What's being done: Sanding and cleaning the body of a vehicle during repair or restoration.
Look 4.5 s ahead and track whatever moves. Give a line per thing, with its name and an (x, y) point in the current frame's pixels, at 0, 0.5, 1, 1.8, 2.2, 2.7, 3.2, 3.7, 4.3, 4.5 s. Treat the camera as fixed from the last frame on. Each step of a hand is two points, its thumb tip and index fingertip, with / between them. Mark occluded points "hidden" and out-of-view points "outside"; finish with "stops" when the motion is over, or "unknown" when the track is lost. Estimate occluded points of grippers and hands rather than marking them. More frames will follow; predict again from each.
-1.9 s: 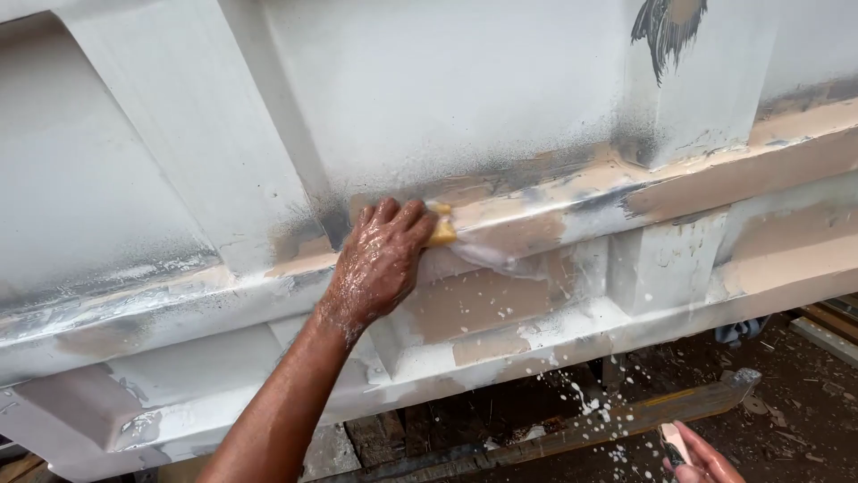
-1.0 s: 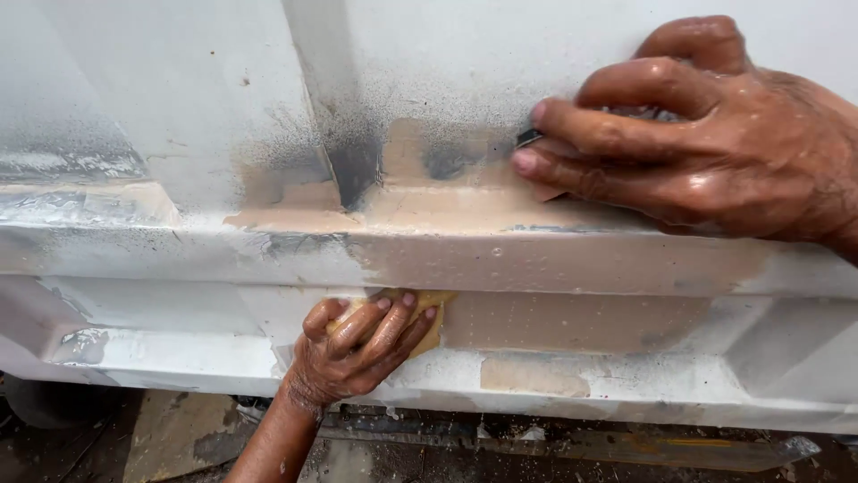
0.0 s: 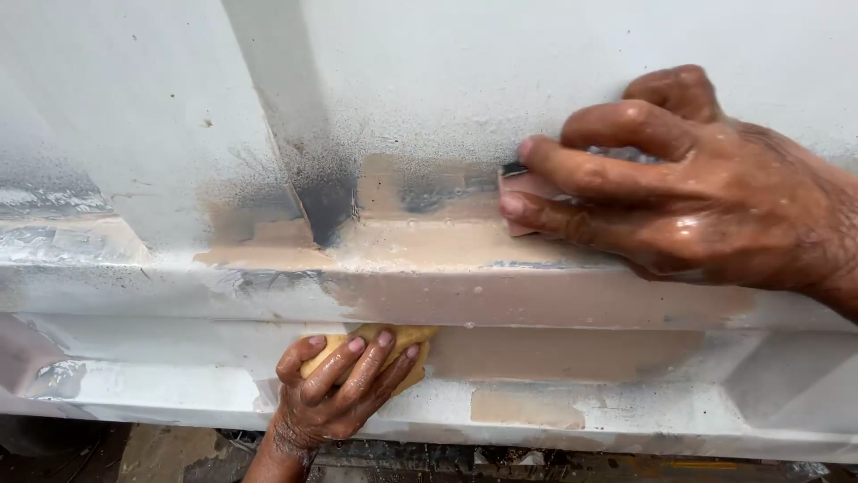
yellow sponge: (378, 352) (460, 206) (375, 399) (428, 329) (436, 314) (394, 347) (386, 432) (369, 455) (427, 235) (499, 86)
pink sanding block with sandpaper: (534, 199) (601, 206) (473, 200) (686, 170) (604, 154) (586, 169) (560, 174) (635, 174) (672, 199) (542, 177)
left hand: (405, 364)/(413, 348) (418, 226)/(442, 183) (338, 429)/(370, 375) (432, 358)/(440, 321) (439, 329)/(450, 292) (401, 370)/(409, 336) (401, 437)/(399, 406) (376, 453)/(381, 435) (394, 241)/(419, 177) (469, 136)/(524, 59)
right hand: (569, 216)/(506, 211) (630, 226)/(574, 217) (550, 192)/(488, 197) (680, 203)/(615, 191) (600, 177)/(556, 163) (606, 188)/(550, 176) (571, 177)/(516, 179) (613, 200)/(556, 183) (683, 201)/(612, 207) (610, 209)/(548, 186)

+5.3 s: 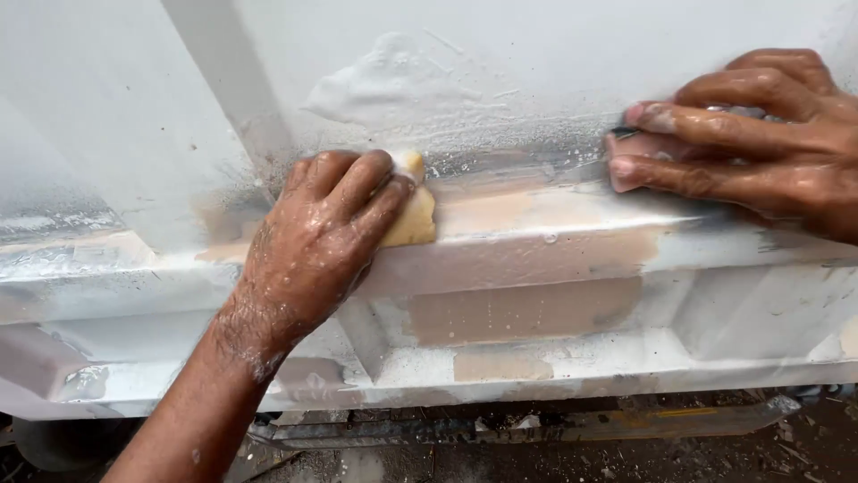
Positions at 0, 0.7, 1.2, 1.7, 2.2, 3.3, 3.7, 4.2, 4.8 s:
yellow sponge: (406, 204) (387, 254) (444, 226) (422, 219) (593, 240) (208, 196) (220, 198) (229, 212) (239, 219)
pink sanding block with sandpaper: (641, 157) (677, 144) (666, 129) (610, 175) (762, 219) (439, 245) (321, 222) (315, 225) (478, 237)
left hand: (366, 224)/(404, 181) (394, 258)/(386, 232) (403, 237)/(427, 205) (405, 229)/(422, 181) (565, 244)/(580, 226) (253, 261)/(278, 234) (246, 261)/(265, 241) (230, 264)/(249, 243) (235, 279)/(253, 254)
right hand: (608, 191)/(537, 201) (658, 173)/(604, 178) (652, 165)/(576, 174) (638, 186)/(579, 181) (747, 254)/(776, 167) (417, 259)/(446, 214) (347, 245)/(371, 204) (328, 242)/(355, 209) (424, 255)/(456, 223)

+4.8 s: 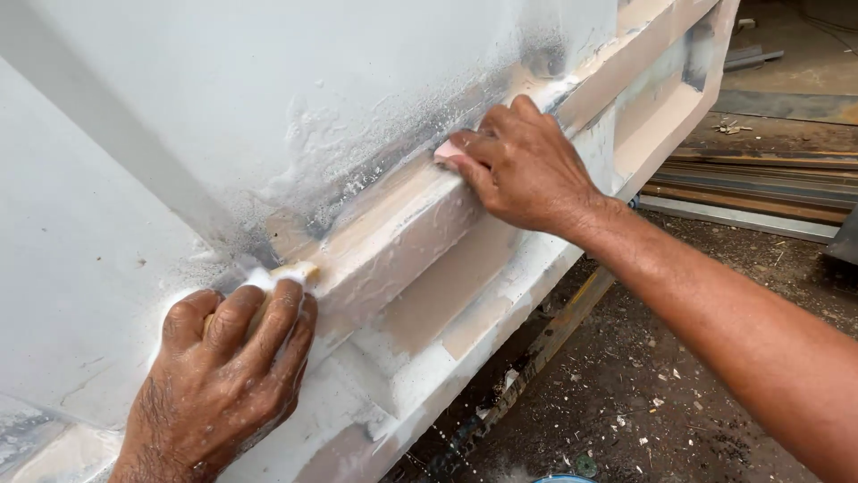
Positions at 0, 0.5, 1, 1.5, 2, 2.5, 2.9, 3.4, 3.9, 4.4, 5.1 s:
yellow sponge: (268, 286) (243, 287) (259, 279) (287, 271) (354, 225) (185, 378) (144, 357) (128, 372) (116, 382) (121, 369) (304, 290)
pink sanding block with sandpaper: (459, 152) (459, 141) (510, 103) (530, 74) (531, 99) (428, 189) (323, 256) (238, 342) (291, 297) (374, 215) (405, 260)
left hand: (302, 341)/(303, 304) (272, 335)/(277, 299) (277, 335)/(287, 293) (287, 327)/(301, 273) (408, 224)/(394, 194) (232, 408)/(221, 365) (180, 408)/(181, 378) (167, 416)/(157, 385) (153, 423)/(148, 387) (145, 425)/(150, 382) (334, 321)/(357, 264)
right hand: (434, 192)/(434, 162) (433, 190)/(430, 162) (491, 141)/(490, 112) (511, 96)/(521, 83) (519, 131)/(518, 92) (423, 206)/(428, 161) (315, 285)/(316, 239) (271, 311)/(280, 266) (285, 311)/(293, 268) (341, 256)/(357, 223) (403, 267)/(422, 230)

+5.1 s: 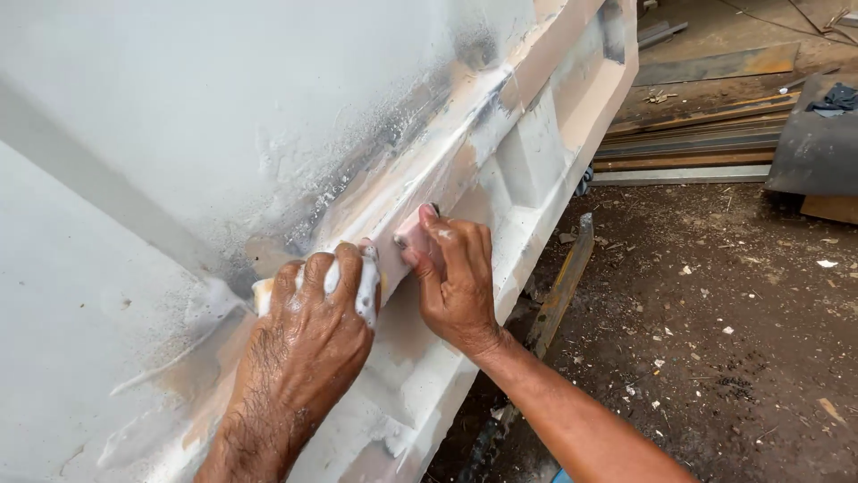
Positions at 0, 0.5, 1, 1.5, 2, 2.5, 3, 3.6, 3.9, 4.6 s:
yellow sponge: (315, 282) (267, 295) (164, 345) (144, 362) (67, 362) (85, 362) (75, 357) (139, 359) (158, 345) (157, 365)
pink sanding block with sandpaper: (417, 235) (415, 242) (387, 261) (390, 204) (293, 290) (294, 273) (287, 300) (413, 223) (310, 354) (436, 171)
left hand: (353, 311)/(367, 245) (291, 337)/(288, 324) (199, 368)/(208, 324) (178, 381)/(187, 348) (135, 377)/(125, 363) (133, 396)/(125, 377) (138, 399)/(126, 393) (146, 373)/(158, 335) (187, 377)/(191, 322) (199, 368)/(203, 339)
right hand: (415, 242)/(429, 200) (424, 240)/(438, 200) (361, 295)/(365, 253) (366, 252)/(365, 207) (311, 288)/(308, 258) (291, 304)/(296, 274) (313, 309)/(305, 276) (394, 251)/(404, 204) (367, 290)/(382, 238) (413, 208)/(426, 164)

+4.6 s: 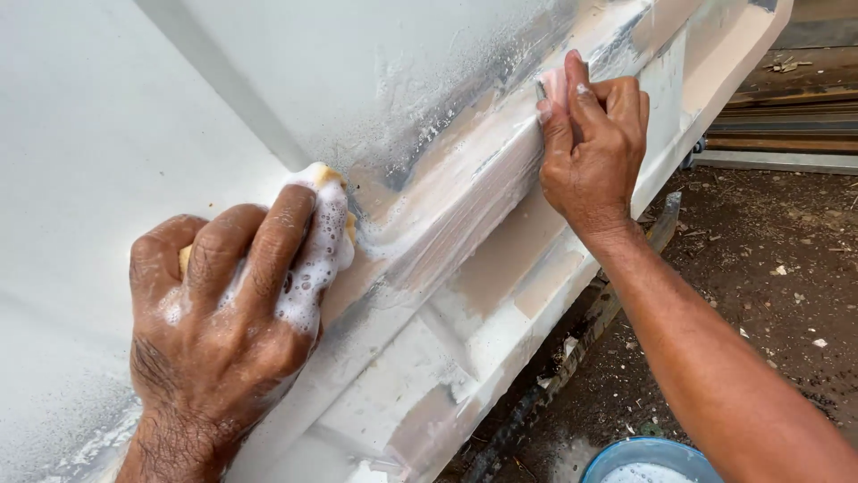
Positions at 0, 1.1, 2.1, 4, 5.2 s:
yellow sponge: (275, 235) (330, 213) (356, 375) (305, 330) (262, 354)
pink sanding block with sandpaper: (556, 94) (526, 192) (567, 105) (584, 127) (588, 152)
left hand: (309, 248)/(319, 217) (335, 275)/(358, 205) (387, 404)/(381, 350) (362, 368)/(362, 328) (303, 371)/(324, 323)
right hand: (522, 134)/(546, 86) (555, 175)/(583, 131) (571, 130)/(566, 86) (574, 123)/(599, 95) (541, 192)/(565, 155)

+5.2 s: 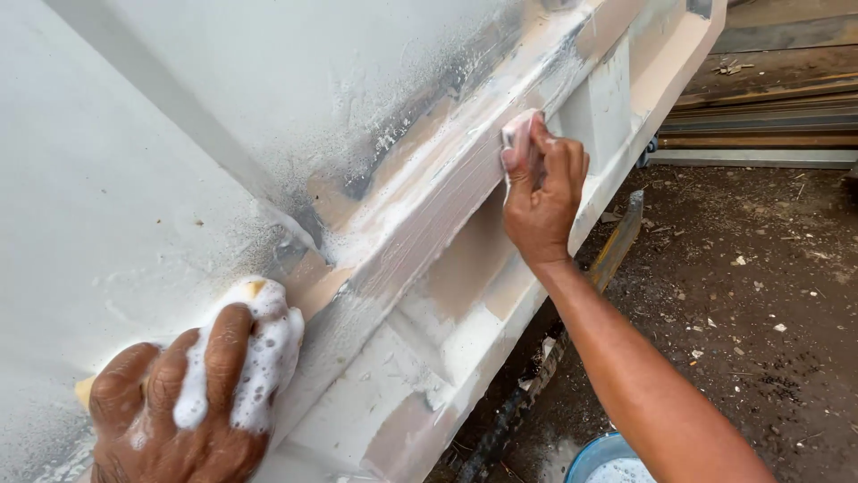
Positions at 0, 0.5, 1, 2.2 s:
yellow sponge: (214, 352) (247, 341) hidden (230, 329)
pink sanding block with sandpaper: (521, 141) (609, 67) (609, 28) (446, 144)
right hand: (483, 182)/(501, 145) (563, 89)/(580, 71) (560, 73)/(574, 51) (458, 153)/(450, 134)

